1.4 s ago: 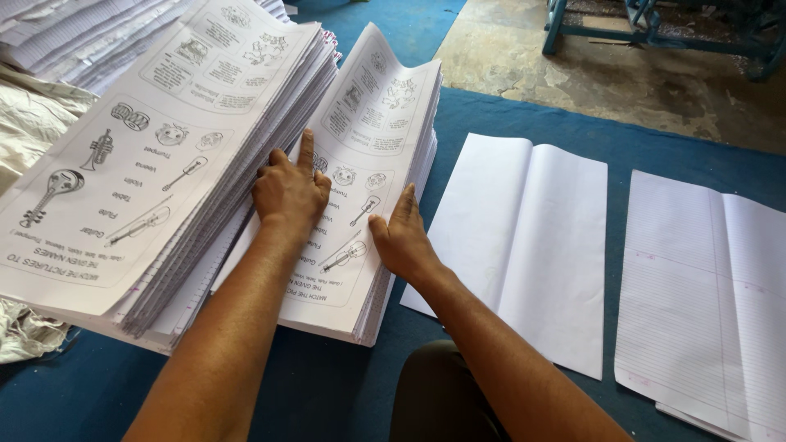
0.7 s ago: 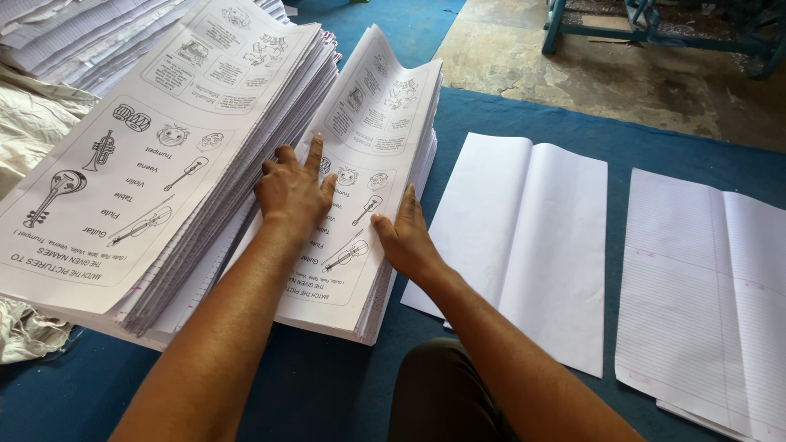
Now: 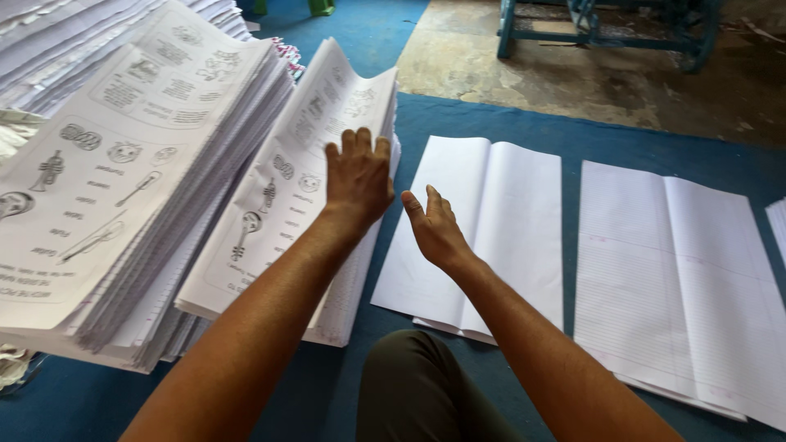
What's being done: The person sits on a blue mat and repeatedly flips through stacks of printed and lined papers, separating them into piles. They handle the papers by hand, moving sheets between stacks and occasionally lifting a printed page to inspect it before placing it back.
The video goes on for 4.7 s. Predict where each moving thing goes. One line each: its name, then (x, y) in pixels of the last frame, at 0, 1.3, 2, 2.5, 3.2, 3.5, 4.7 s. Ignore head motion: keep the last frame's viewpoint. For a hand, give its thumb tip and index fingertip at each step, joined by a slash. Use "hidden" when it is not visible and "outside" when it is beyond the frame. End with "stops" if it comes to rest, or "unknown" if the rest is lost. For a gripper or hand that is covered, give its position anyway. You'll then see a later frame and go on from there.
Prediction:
large lined paper sheet: (679, 289) (679, 289) (679, 289) (665, 281) (665, 281) (666, 282) (657, 280)
left hand: (377, 175)/(376, 147) (508, 336)/(510, 328) (505, 345)/(507, 337) (510, 350)/(516, 336) (517, 344)/(516, 331) (517, 343)/(517, 335) (516, 304)/(510, 306)
right hand: (406, 196)/(431, 189) (555, 340)/(565, 339) (541, 329)/(553, 340) (529, 326)/(545, 340) (545, 334)/(549, 352) (543, 334)/(547, 345) (532, 309)/(553, 344)

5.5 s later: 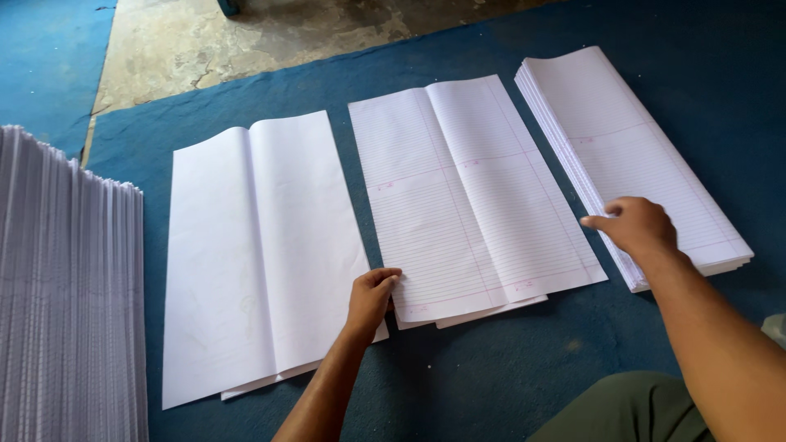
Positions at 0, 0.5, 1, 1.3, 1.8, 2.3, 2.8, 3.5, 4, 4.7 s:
large lined paper sheet: (464, 194) (460, 195) (463, 195) (463, 195) (465, 197) (468, 196) (466, 197) (419, 209) (419, 209) (425, 206)
folded bundle of lined sheets: (626, 153) (624, 156) (625, 155) (624, 163) (628, 163) (625, 159) (592, 115) (513, 170) (516, 179) (523, 175)
right hand: (582, 225)/(608, 215) (607, 232)/(629, 224) (618, 227)/(623, 226) (590, 235)/(621, 216) (613, 227)/(638, 204) (631, 205)/(642, 194) (629, 166)/(636, 139) (555, 186)/(556, 166) (564, 199)/(568, 183) (571, 197)/(574, 180)

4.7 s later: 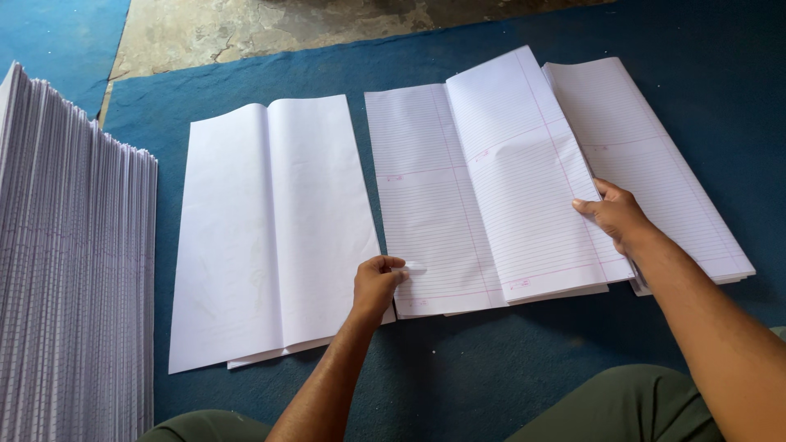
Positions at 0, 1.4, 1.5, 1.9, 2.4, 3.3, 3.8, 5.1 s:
large lined paper sheet: (430, 200) (431, 199) (431, 197) (433, 181) (476, 163) (487, 172) (493, 170) (469, 192)
folded bundle of lined sheets: (531, 176) (532, 182) (531, 184) (533, 184) (534, 191) (543, 219) (550, 220) hidden
left hand: (404, 273)/(400, 264) (402, 271)/(398, 261) (402, 269)/(399, 260) (437, 238)/(435, 235) (531, 227)/(520, 235) (519, 216)/(521, 250) (529, 227)/(527, 243) (382, 266)/(374, 270)
right hand: (575, 202)/(579, 186) (575, 212)/(591, 190) (575, 214)/(590, 193) (573, 215)/(589, 193) (557, 219)/(565, 204) (561, 192)/(552, 210) (553, 200)/(561, 211) (571, 211)/(577, 196)

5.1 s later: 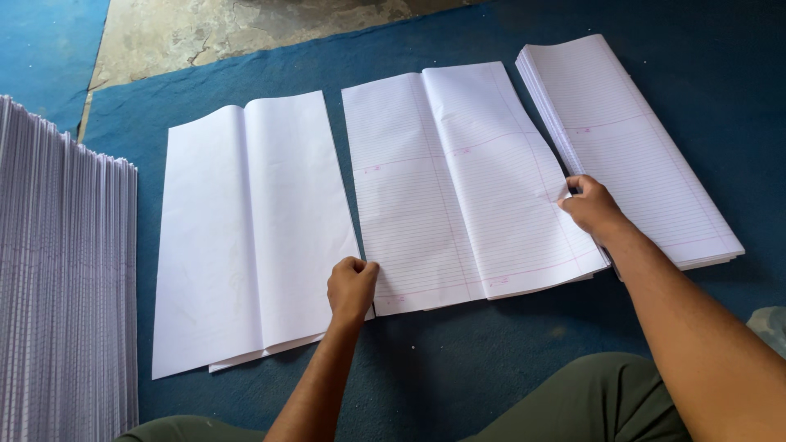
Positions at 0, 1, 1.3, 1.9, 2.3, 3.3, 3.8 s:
large lined paper sheet: (457, 187) (491, 185) (488, 184) (487, 179) (470, 164) (456, 184) (464, 187)
left hand: (373, 265)/(365, 268) (462, 250)/(459, 254) (466, 254)/(462, 255) (460, 253)/(457, 256) (427, 233)/(430, 246) (227, 294)/(220, 297) (248, 305)/(224, 309)
right hand: (559, 202)/(565, 186) (525, 206)/(535, 201) (519, 214)/(544, 204) (517, 209)/(526, 202) (507, 192)/(502, 182) (491, 216)/(492, 208) (501, 224)/(504, 215)

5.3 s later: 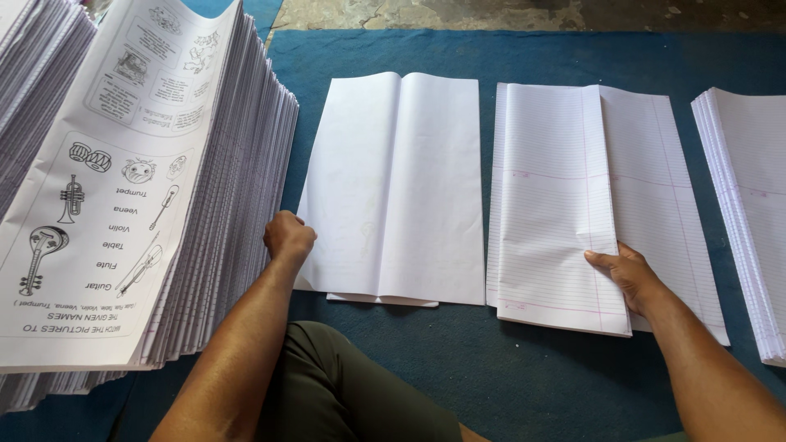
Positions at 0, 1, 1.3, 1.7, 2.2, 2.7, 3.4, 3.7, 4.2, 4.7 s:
large lined paper sheet: (559, 206) (552, 194) (531, 177) (467, 183) (480, 200) (484, 244) hidden hidden hidden hidden
white cover sheet printed with instruments: (391, 187) (392, 189) (388, 187) (388, 153) (427, 156) (438, 161) (443, 181) (444, 178) (444, 170) (445, 169)
left hand: (310, 233)/(301, 226) (348, 199)/(343, 207) (386, 191)/(374, 200) (414, 191)/(401, 191) (454, 207)/(444, 209) (459, 192)/(459, 210) (389, 226)/(394, 231) (393, 215)/(400, 222) (407, 207)/(405, 217) (408, 206)/(409, 216)
right hand: (585, 255)/(592, 246) (583, 235)/(586, 228) (561, 219)/(557, 212) (499, 226)/(495, 220) (485, 221)/(481, 214) (483, 222)/(480, 216) (479, 224)/(476, 211) (480, 217)/(478, 209) (485, 198)/(475, 203) (505, 195)/(486, 212)

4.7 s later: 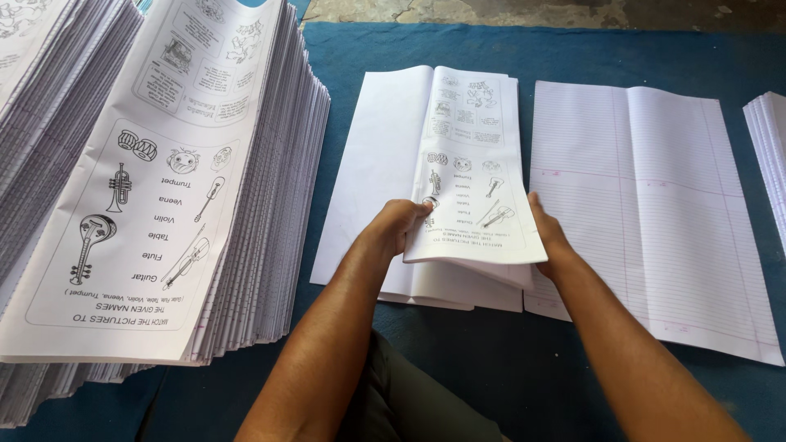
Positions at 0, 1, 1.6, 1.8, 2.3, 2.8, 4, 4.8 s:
white cover sheet printed with instruments: (473, 169) (489, 159) (542, 96) (537, 98) (558, 91) (558, 118) (566, 115) (558, 111)
left hand: (429, 204)/(428, 214) (437, 205)/(439, 213) (464, 151)/(471, 139) (471, 156)/(477, 151) (480, 154)/(488, 148) (473, 160)/(486, 150) (481, 177)/(486, 173) (472, 196)/(475, 191)
right hand: (529, 197)/(508, 214) (523, 203)/(524, 183) (565, 193)/(570, 172) (560, 195)/(572, 171) (590, 164)/(602, 147) (581, 183)/(609, 141) (565, 187)/(579, 168) (543, 213)/(551, 201)

